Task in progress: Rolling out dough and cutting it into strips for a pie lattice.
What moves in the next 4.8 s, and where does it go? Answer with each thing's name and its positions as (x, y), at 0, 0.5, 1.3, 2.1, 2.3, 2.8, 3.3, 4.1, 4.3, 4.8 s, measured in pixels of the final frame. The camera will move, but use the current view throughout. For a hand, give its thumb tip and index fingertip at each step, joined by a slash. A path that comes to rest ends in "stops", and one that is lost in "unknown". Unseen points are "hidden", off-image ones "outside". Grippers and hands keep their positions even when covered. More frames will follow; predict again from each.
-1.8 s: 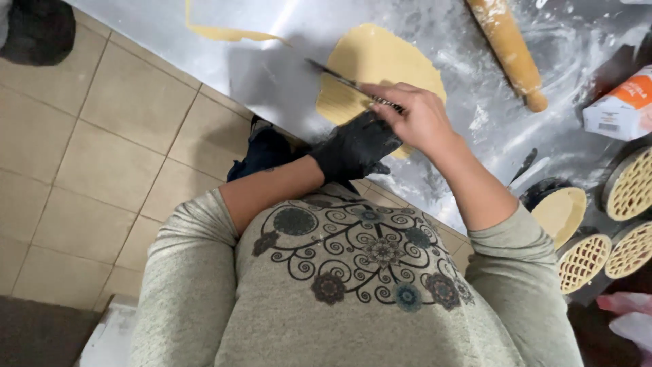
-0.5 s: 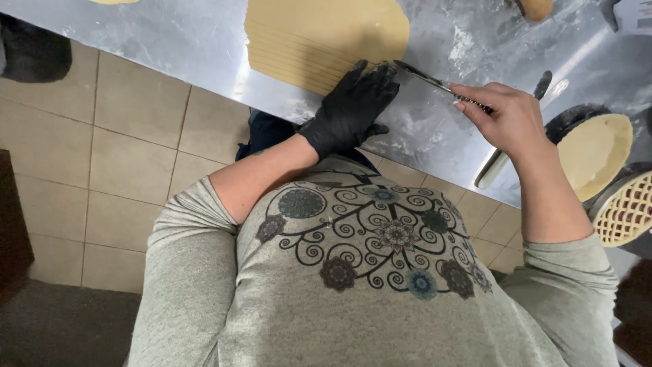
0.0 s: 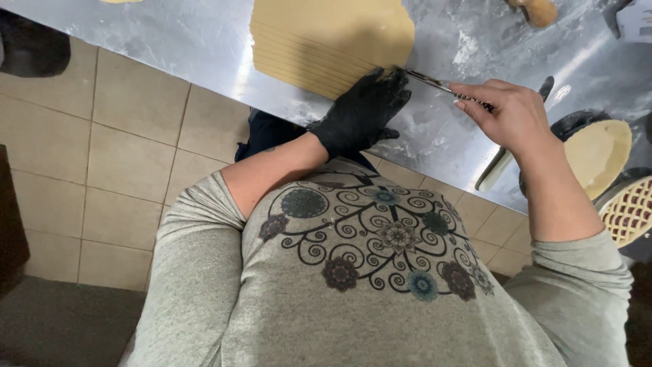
table knife with patterned handle: (447, 90) (431, 86) (407, 77) (395, 68) (386, 65) (388, 35) (460, 82) (439, 82) (432, 79) (424, 78)
left hand: (395, 134)/(406, 92) (396, 137)/(408, 95) (396, 139)/(408, 101) (397, 137)/(408, 99) (400, 137)/(409, 99) (400, 142)/(411, 106) (400, 134)/(412, 92) (398, 130)/(408, 90) (400, 131)/(409, 90) (403, 138)/(413, 98)
right hand: (457, 106)/(454, 88) (443, 101)/(439, 84) (421, 95)/(417, 78) (411, 88)/(407, 68) (401, 83)/(398, 64) (405, 60)/(401, 32) (473, 102)/(473, 85) (454, 100)/(450, 82) (447, 96)/(443, 79) (440, 94)/(435, 79)

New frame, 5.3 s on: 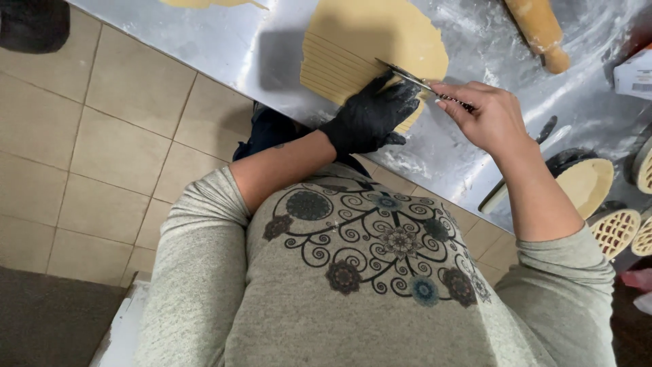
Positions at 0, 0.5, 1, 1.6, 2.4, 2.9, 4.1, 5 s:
table knife with patterned handle: (425, 86) (422, 79) (412, 74) (445, 71) (451, 109) (444, 107) (425, 94) (376, 66)
right hand: (439, 105)/(436, 88) (437, 100)/(434, 82) (424, 94)/(422, 75) (452, 96)/(457, 77) (462, 129)/(460, 114) (454, 124)/(449, 107) (436, 112)/(431, 95) (400, 93)/(391, 72)

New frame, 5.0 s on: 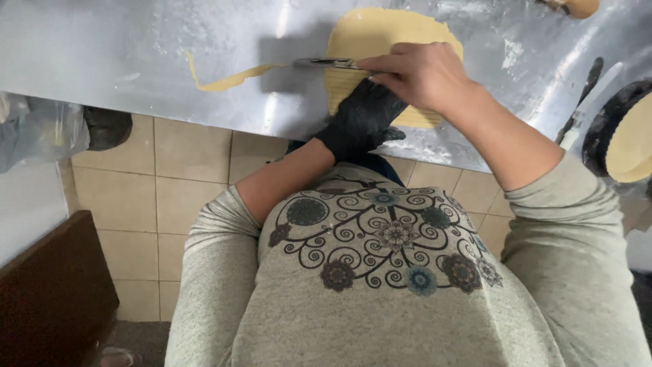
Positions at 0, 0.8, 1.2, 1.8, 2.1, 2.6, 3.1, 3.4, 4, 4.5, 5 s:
table knife with patterned handle: (346, 64) (455, 84) (445, 86) (424, 82) (416, 83) (412, 78) (412, 80) (403, 76) (380, 55) (462, 82) (447, 87)
right hand: (377, 80)/(362, 65) (470, 100)/(461, 84) (462, 101)/(454, 85) (443, 96)/(432, 80) (430, 96)/(420, 81) (427, 92)/(416, 76) (433, 95)/(422, 79) (428, 91)/(415, 74) (406, 77)/(394, 56) (476, 97)/(474, 83) (463, 100)/(459, 87)

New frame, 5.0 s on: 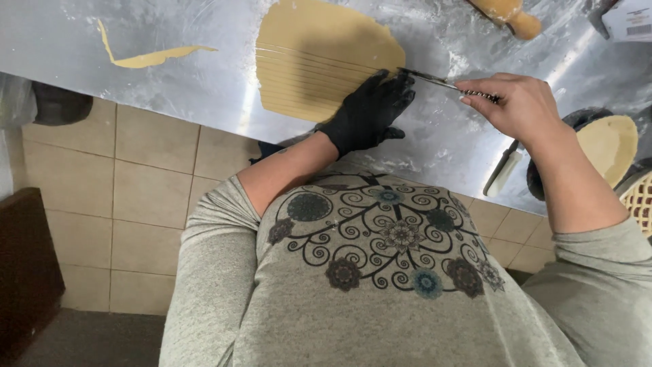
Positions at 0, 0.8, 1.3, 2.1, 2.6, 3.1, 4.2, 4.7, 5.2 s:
table knife with patterned handle: (449, 86) (424, 79) (420, 78) (370, 64) (443, 69) (460, 88) (413, 79) (409, 75) (411, 70)
left hand: (402, 134)/(410, 91) (405, 133)/(414, 91) (404, 134)/(413, 91) (407, 134)/(416, 90) (405, 137)/(416, 95) (405, 137)/(415, 95) (403, 137)/(412, 95) (379, 125)/(385, 90) (367, 13)/(371, 10)
right hand: (464, 100)/(461, 87) (439, 95)/(433, 78) (434, 95)/(431, 78) (387, 77)/(376, 60) (457, 91)/(455, 69) (472, 102)/(469, 86) (426, 93)/(421, 76) (425, 94)/(422, 76) (426, 88)/(422, 70)

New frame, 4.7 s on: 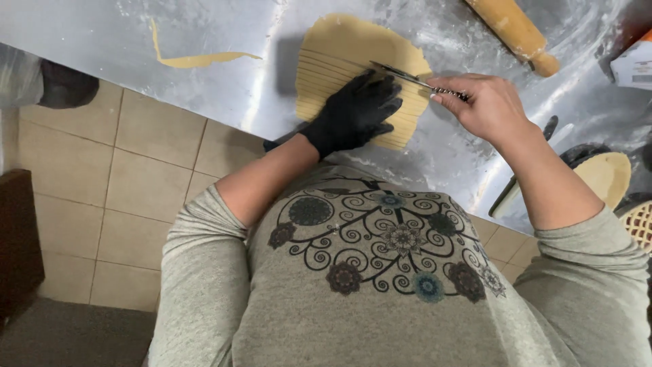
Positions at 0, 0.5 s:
left hand: (387, 130)/(395, 97) (381, 22)/(385, 19)

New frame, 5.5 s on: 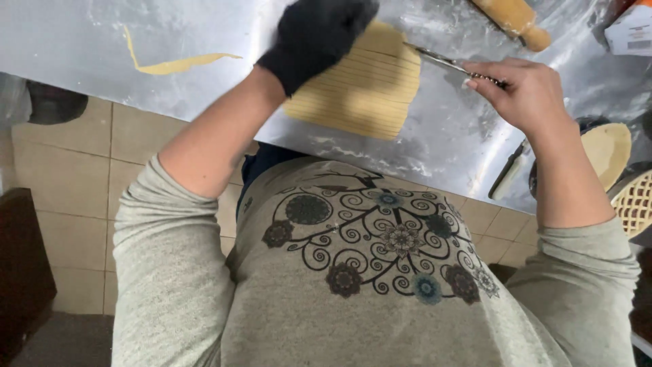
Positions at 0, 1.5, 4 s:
table knife with patterned handle: (456, 66) (424, 68) (439, 51)
left hand: (372, 39)/(372, 31) (396, 122)/(407, 73) outside
right hand: (470, 86)/(470, 71) (440, 83)/(439, 68) (454, 71)/(454, 54)

